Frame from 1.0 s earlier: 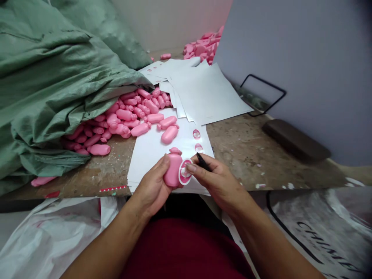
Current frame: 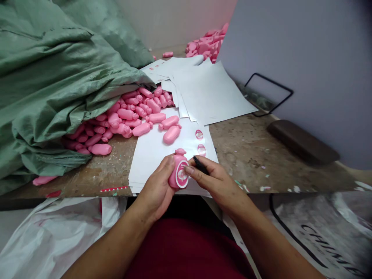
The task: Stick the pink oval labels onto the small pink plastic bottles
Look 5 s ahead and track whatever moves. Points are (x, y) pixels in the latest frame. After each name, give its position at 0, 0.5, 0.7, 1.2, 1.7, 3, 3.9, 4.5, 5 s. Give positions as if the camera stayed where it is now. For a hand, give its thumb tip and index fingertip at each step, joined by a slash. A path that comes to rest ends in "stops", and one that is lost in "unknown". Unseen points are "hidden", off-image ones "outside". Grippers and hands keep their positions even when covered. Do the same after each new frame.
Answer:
pink oval label: (183, 174) (181, 173) (181, 174) (181, 174) (181, 174) (179, 179) (178, 177) (178, 177) (173, 177)
black pen-like tool: (201, 165) (199, 166) (199, 165) (197, 165) (198, 166) (197, 170) (195, 168) (192, 172) (199, 164)
left hand: (172, 155)/(183, 153) (175, 154)/(183, 153) (175, 155)/(183, 153) (176, 157)/(183, 154) (174, 158)/(183, 155) (169, 160)/(179, 158) (176, 158)/(181, 155) (181, 165)/(178, 155) (181, 166)/(178, 160)
right hand: (182, 166)/(189, 173) (181, 166)/(190, 174) (181, 166)/(190, 174) (180, 167)/(190, 174) (181, 166)/(190, 174) (178, 172)/(186, 177) (178, 170)/(187, 175) (181, 170)/(184, 177) (184, 163)/(185, 163)

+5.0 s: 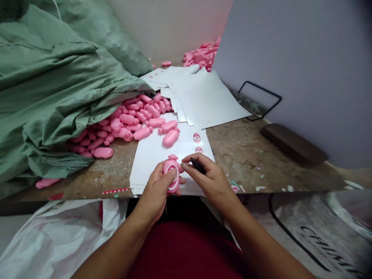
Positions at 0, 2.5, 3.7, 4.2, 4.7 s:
small pink plastic bottle: (102, 153) (134, 142) (189, 149) stops
black pen-like tool: (197, 165) (219, 166) (220, 166) (218, 166) (221, 164)
left hand: (180, 166)/(178, 161) (150, 156)/(150, 147) (195, 156)/(187, 148) stops
right hand: (183, 164)/(183, 164) (212, 164)/(208, 164) (214, 163)/(212, 166) (210, 161)/(209, 165) (213, 162)/(210, 163)

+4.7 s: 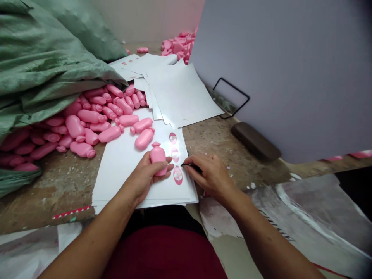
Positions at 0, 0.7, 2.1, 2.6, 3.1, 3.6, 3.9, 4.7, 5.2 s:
small pink plastic bottle: (158, 160) (157, 159) (145, 188) (145, 193) stops
pink oval label: (178, 175) (178, 175) (155, 202) (147, 201) (148, 198) stops
black pen-like tool: (194, 167) (194, 170) (172, 186) (164, 185) (165, 184) (165, 182) (165, 182) stops
left hand: (168, 162)/(162, 151) (167, 162)/(162, 151) (137, 171)/(149, 170) (132, 173)/(152, 171) (133, 174)/(154, 172) (140, 179)/(152, 174) (142, 179)/(153, 174) (142, 178)/(153, 172) (144, 183)/(154, 176)
right hand: (186, 165)/(184, 166) (186, 169)/(184, 170) (154, 191)/(159, 181) (149, 190)/(157, 181) (150, 188)/(157, 179) (150, 188)/(156, 180) (150, 189)/(158, 180) (150, 186)/(157, 178) (151, 189)/(159, 180)

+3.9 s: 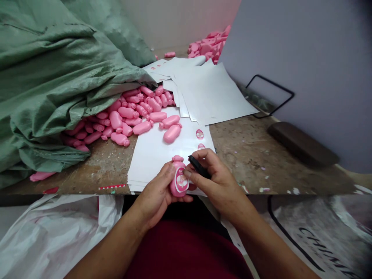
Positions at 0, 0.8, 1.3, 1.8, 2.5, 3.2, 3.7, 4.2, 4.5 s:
small pink plastic bottle: (178, 177) (178, 176) (179, 177) (179, 177) (177, 176) (175, 182) (124, 197) hidden hidden
pink oval label: (181, 181) (182, 180) (184, 180) (183, 180) (181, 179) (174, 184) (123, 200) hidden hidden
black pen-like tool: (199, 167) (198, 167) (201, 165) (200, 165) (196, 170) (191, 167) (229, 152) (222, 148) (219, 146)
left hand: (175, 164)/(184, 162) (176, 163)/(184, 161) (177, 168)/(186, 163) (177, 167)/(184, 162) (191, 188)/(185, 166) (187, 181)/(184, 176) (147, 202)/(148, 182) unknown
right hand: (185, 172)/(192, 165) (184, 169)/(191, 164) (186, 171)/(192, 165) (185, 170)/(193, 165) (183, 171)/(186, 168) (174, 170)/(181, 165) (213, 151)/(217, 152) (216, 147)/(210, 145) (214, 145)/(210, 144)

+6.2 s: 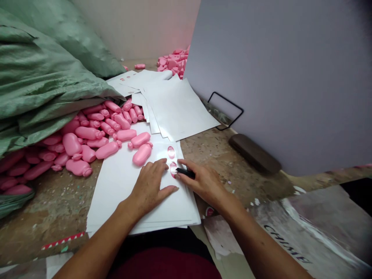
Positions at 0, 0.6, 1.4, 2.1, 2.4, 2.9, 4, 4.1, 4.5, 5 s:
small pink plastic bottle: (142, 153) (142, 149) (136, 224) (123, 213) (123, 213) (130, 216) (135, 220) stops
pink oval label: (174, 169) (191, 180) (144, 244) (141, 225) (141, 223) (148, 232) (129, 241) stops
black pen-like tool: (185, 173) (204, 171) (162, 218) (163, 215) (168, 215) (169, 212) (151, 220) stops
left hand: (175, 186)/(168, 169) (147, 156)/(148, 151) (117, 208)/(139, 202) (140, 224)/(125, 196) (140, 225)/(126, 197) (128, 211)/(132, 199) (113, 202)/(137, 200) (113, 202)/(136, 199) (115, 205)/(137, 200) (120, 208)/(136, 201)
right hand: (180, 173)/(177, 162) (188, 174)/(190, 173) (143, 227)/(153, 206) (151, 214)/(151, 199) (149, 218)/(155, 212) (146, 220)/(155, 224) (126, 228)/(135, 230) stops

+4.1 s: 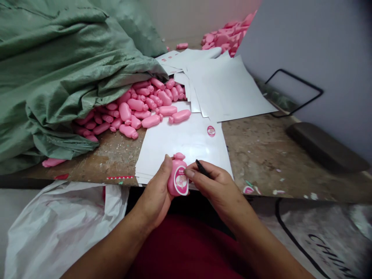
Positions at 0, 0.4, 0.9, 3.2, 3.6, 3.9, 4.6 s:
small pink plastic bottle: (177, 175) (177, 175) (177, 176) (122, 180) (171, 173) (168, 174) (166, 175)
pink oval label: (181, 181) (181, 181) (180, 181) (118, 183) (170, 175) (168, 177) (168, 180)
black pen-like tool: (203, 169) (202, 169) (201, 169) (207, 149) (192, 163) (186, 160) (187, 173)
left hand: (166, 153)/(183, 157) (169, 153)/(184, 158) (173, 158)/(183, 158) (123, 170)/(130, 166) (179, 172)/(175, 157) (179, 175)/(173, 159) (178, 180)/(173, 160)
right hand: (182, 169)/(184, 176) (182, 170)/(183, 176) (181, 171)/(183, 176) (199, 152)/(199, 155) (179, 165)/(178, 164) (183, 162)/(179, 163) (181, 172)/(175, 172)

